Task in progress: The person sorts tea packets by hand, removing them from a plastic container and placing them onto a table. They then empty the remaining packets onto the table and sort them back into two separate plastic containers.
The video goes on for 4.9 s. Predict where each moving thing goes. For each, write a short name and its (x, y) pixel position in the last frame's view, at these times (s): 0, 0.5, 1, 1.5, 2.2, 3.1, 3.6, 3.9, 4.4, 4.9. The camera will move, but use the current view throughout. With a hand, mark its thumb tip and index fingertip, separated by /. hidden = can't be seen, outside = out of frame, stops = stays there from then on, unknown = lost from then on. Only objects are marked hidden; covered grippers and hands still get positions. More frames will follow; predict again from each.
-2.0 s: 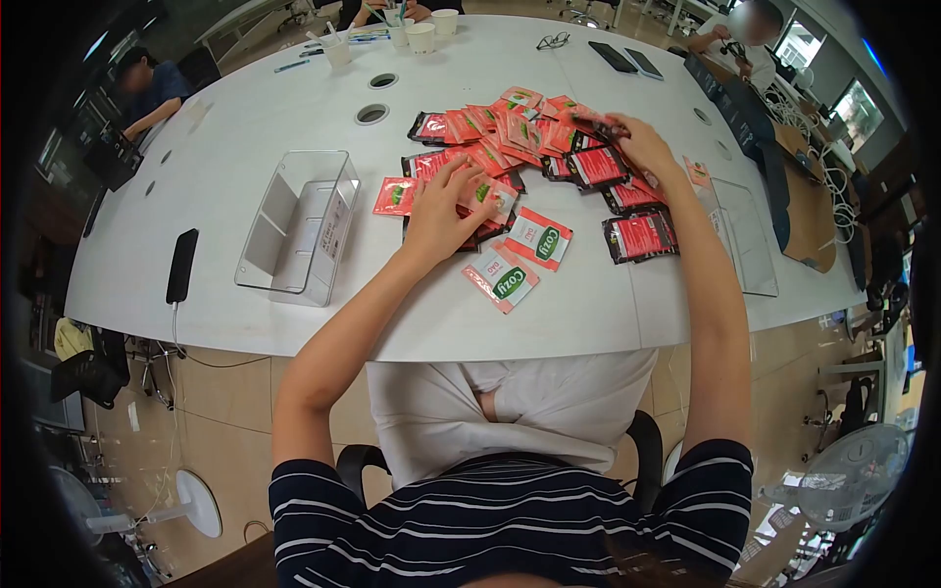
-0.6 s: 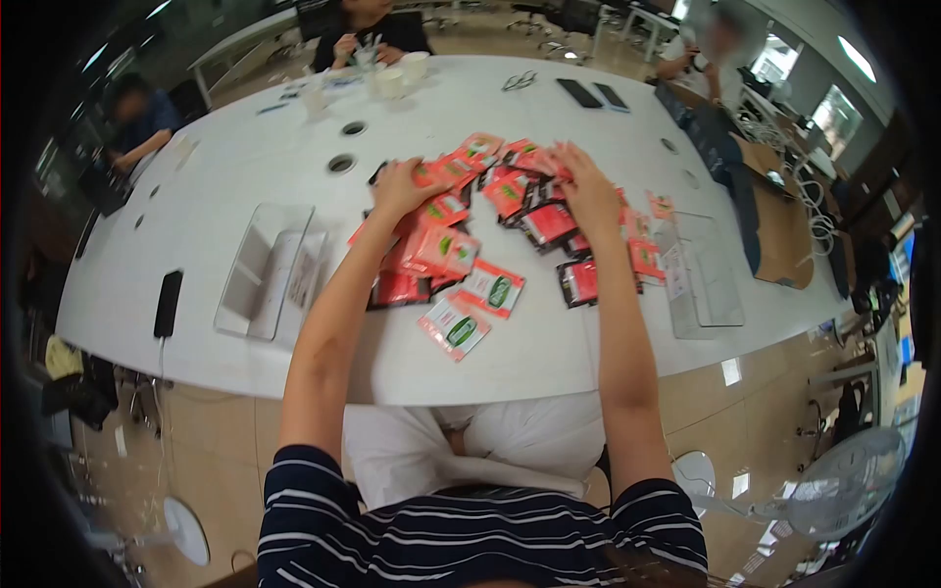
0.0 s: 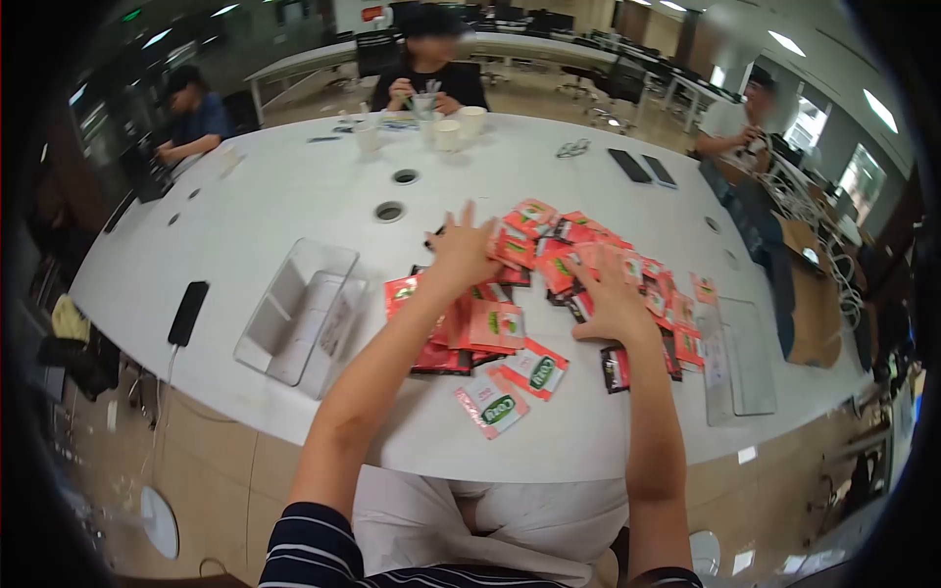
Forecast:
left hand: (503, 275)/(489, 219) (503, 277)/(495, 244) (485, 216)/(486, 193) (487, 256)/(485, 235) (514, 270)/(517, 215) (517, 301)/(532, 253) (518, 304)/(530, 255) (552, 233)/(565, 187) unknown
right hand: (581, 335)/(571, 261) (590, 284)/(572, 250) (592, 269)/(587, 257) (617, 246)/(615, 229) (607, 256)/(606, 243) (622, 323)/(628, 257) (632, 304)/(626, 258) (642, 296)/(639, 264) (623, 294)/(620, 273) (624, 274)/(641, 239)

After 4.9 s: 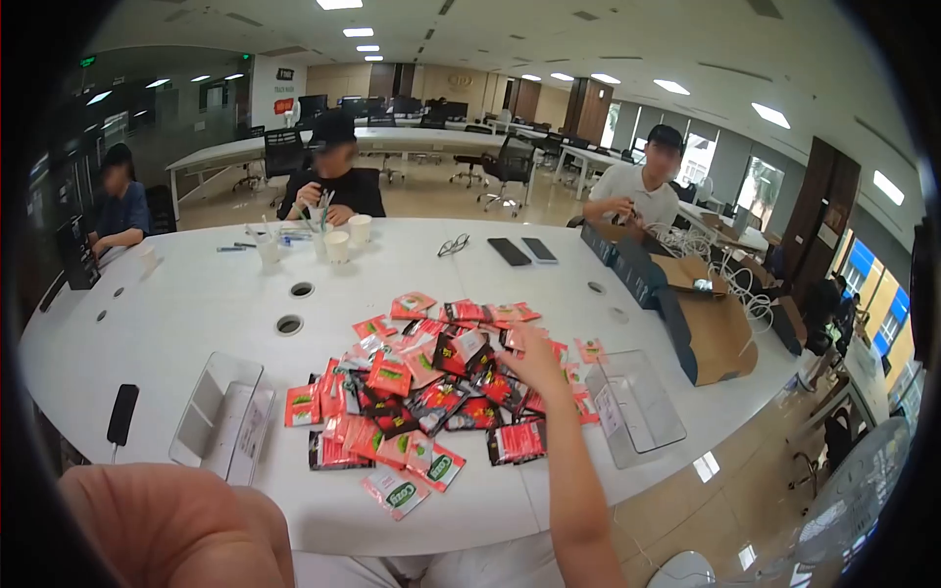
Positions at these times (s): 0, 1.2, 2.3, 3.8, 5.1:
left hand: (215, 557)/(202, 580) (247, 526)/(232, 552) (402, 356)/(386, 332) (411, 356)/(385, 337) (403, 355)/(385, 335)
right hand: (499, 356)/(510, 322) (524, 361)/(516, 345) (459, 347)/(444, 324) (482, 336)/(488, 319) (483, 376)/(480, 351)

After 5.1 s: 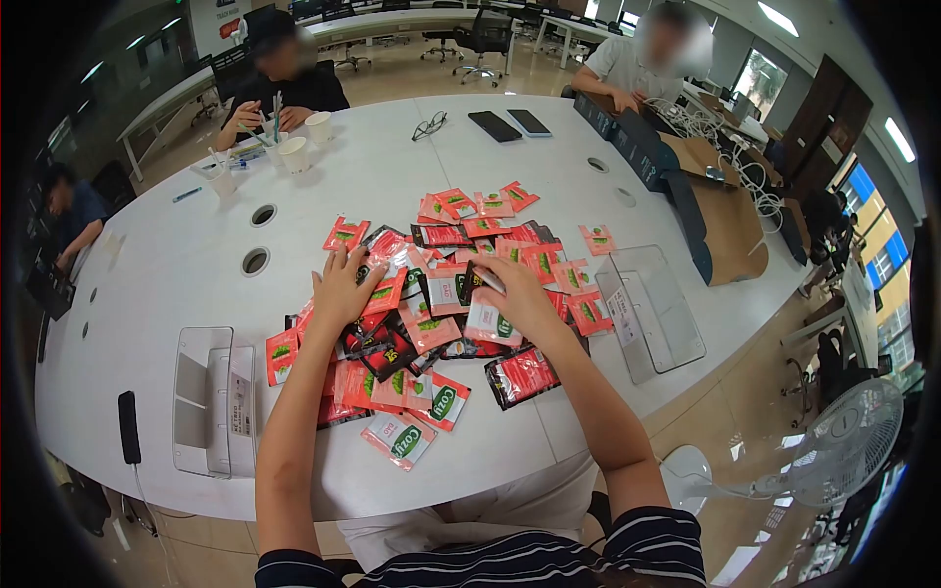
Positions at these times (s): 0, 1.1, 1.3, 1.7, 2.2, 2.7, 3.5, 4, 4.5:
left hand: (384, 272)/(360, 250) (412, 283)/(393, 243) (441, 353)/(429, 260) (441, 336)/(428, 253) (434, 328)/(423, 252) (433, 328)/(421, 250) unknown
right hand: (479, 290)/(473, 259) (495, 343)/(472, 276) (493, 332)/(478, 276) (494, 322)/(482, 279) (501, 302)/(498, 257) (540, 258)/(562, 211) (503, 328)/(511, 255) (497, 323)/(506, 257) (483, 357)/(475, 273)

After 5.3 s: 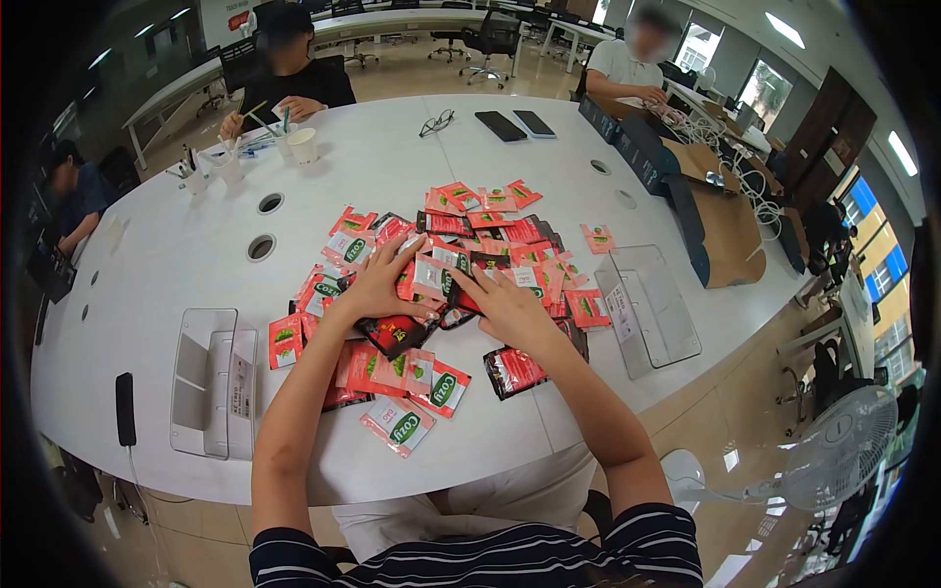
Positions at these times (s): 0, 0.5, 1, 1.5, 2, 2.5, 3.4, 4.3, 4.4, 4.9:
pile of red and black tea packets: (444, 297) (428, 294) (426, 300) (430, 298) (434, 305) (438, 299) (437, 284) (427, 289) stops
left hand: (428, 321)/(424, 239) (428, 316)/(419, 239) (430, 316)/(421, 238) (420, 284)/(406, 230) (367, 365)/(347, 273) (407, 409)/(371, 326) (357, 277)/(360, 261) (353, 259)/(327, 220) (363, 262)/(340, 229) (405, 305)/(376, 238)
right hand: (488, 313)/(457, 267) (513, 268)/(510, 222) (556, 252)/(577, 214) (514, 287)/(523, 242) (532, 288)/(546, 232) (547, 377)/(525, 337) (499, 266)/(489, 233) (466, 319)/(446, 262) (462, 312)/(445, 254) (496, 216)/(509, 166)

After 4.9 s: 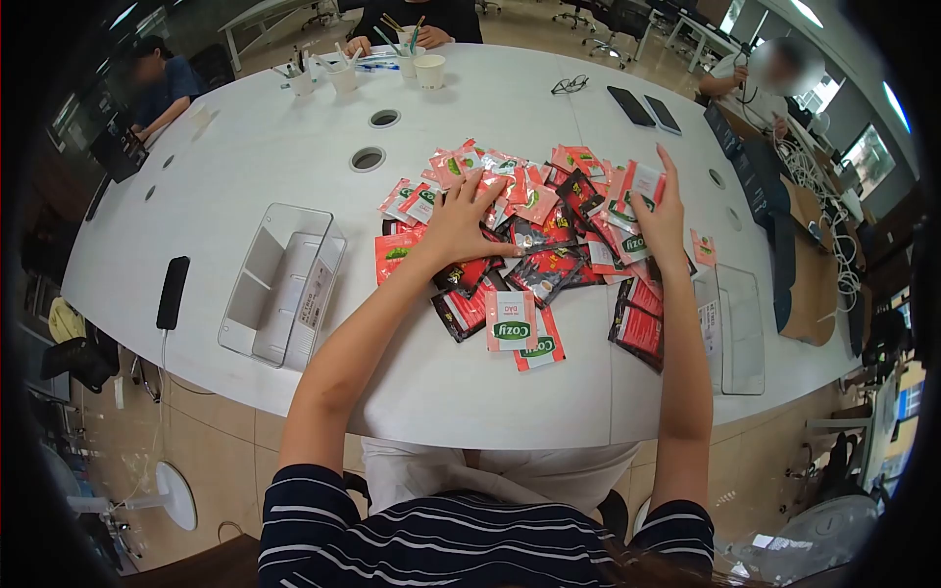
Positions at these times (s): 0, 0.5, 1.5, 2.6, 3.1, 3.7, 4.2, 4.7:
left hand: (515, 255)/(502, 180) (497, 239)/(493, 166) (473, 191)/(475, 164) (477, 191)/(481, 168) (498, 232)/(498, 177) (504, 245)/(503, 187) (504, 243)/(506, 186) (473, 182)/(438, 151)
right hand: (632, 196)/(655, 151) (535, 269)/(504, 188) (582, 193)/(592, 190) (538, 178)/(576, 126) (558, 173)/(580, 118) (605, 219)/(620, 169) (583, 239)/(582, 184) (585, 218)/(581, 191)

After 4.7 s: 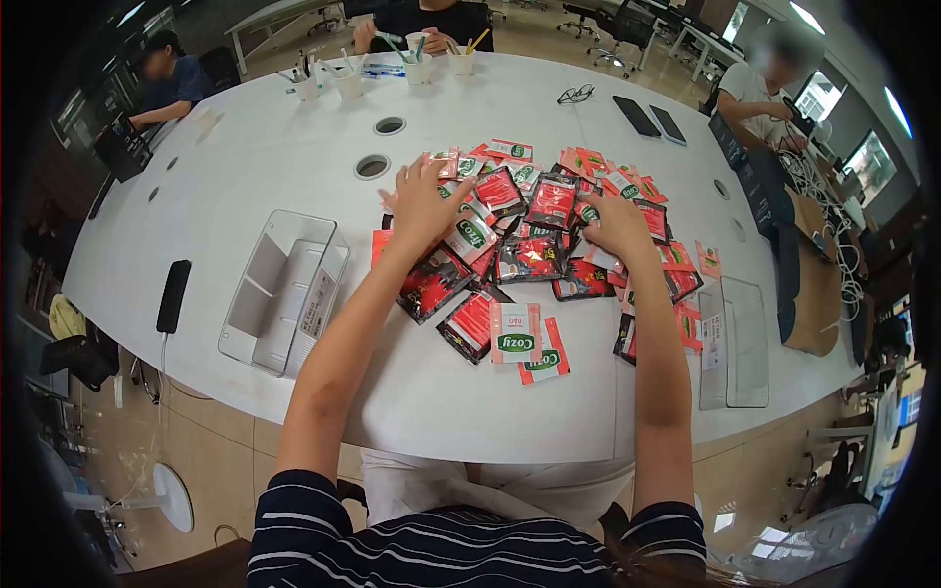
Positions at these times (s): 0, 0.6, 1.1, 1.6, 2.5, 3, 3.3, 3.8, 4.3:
clear plastic container: (284, 294) (284, 294) (284, 294) (284, 294) (284, 294) (279, 292) (286, 319) (446, 408) (454, 390)
clear plastic container: (732, 343) (732, 343) (732, 343) (732, 343) (739, 353) (679, 402) (637, 426) (623, 412) (627, 395)
left hand: (479, 192)/(443, 160) (504, 226)/(484, 184) (505, 226)/(484, 186) (487, 163)/(460, 140) (551, 387)/(567, 329) (322, 298)/(312, 254) (322, 375)/(330, 336) (445, 473)/(489, 460) (457, 452)/(501, 438)
right hand: (590, 229)/(587, 202) (620, 194)/(617, 193) (630, 209)/(645, 178) (571, 329)/(579, 247) (724, 357)/(734, 340) (687, 460)/(681, 439) (645, 486)/(632, 471) (620, 472)/(604, 459) (624, 455)/(610, 442)

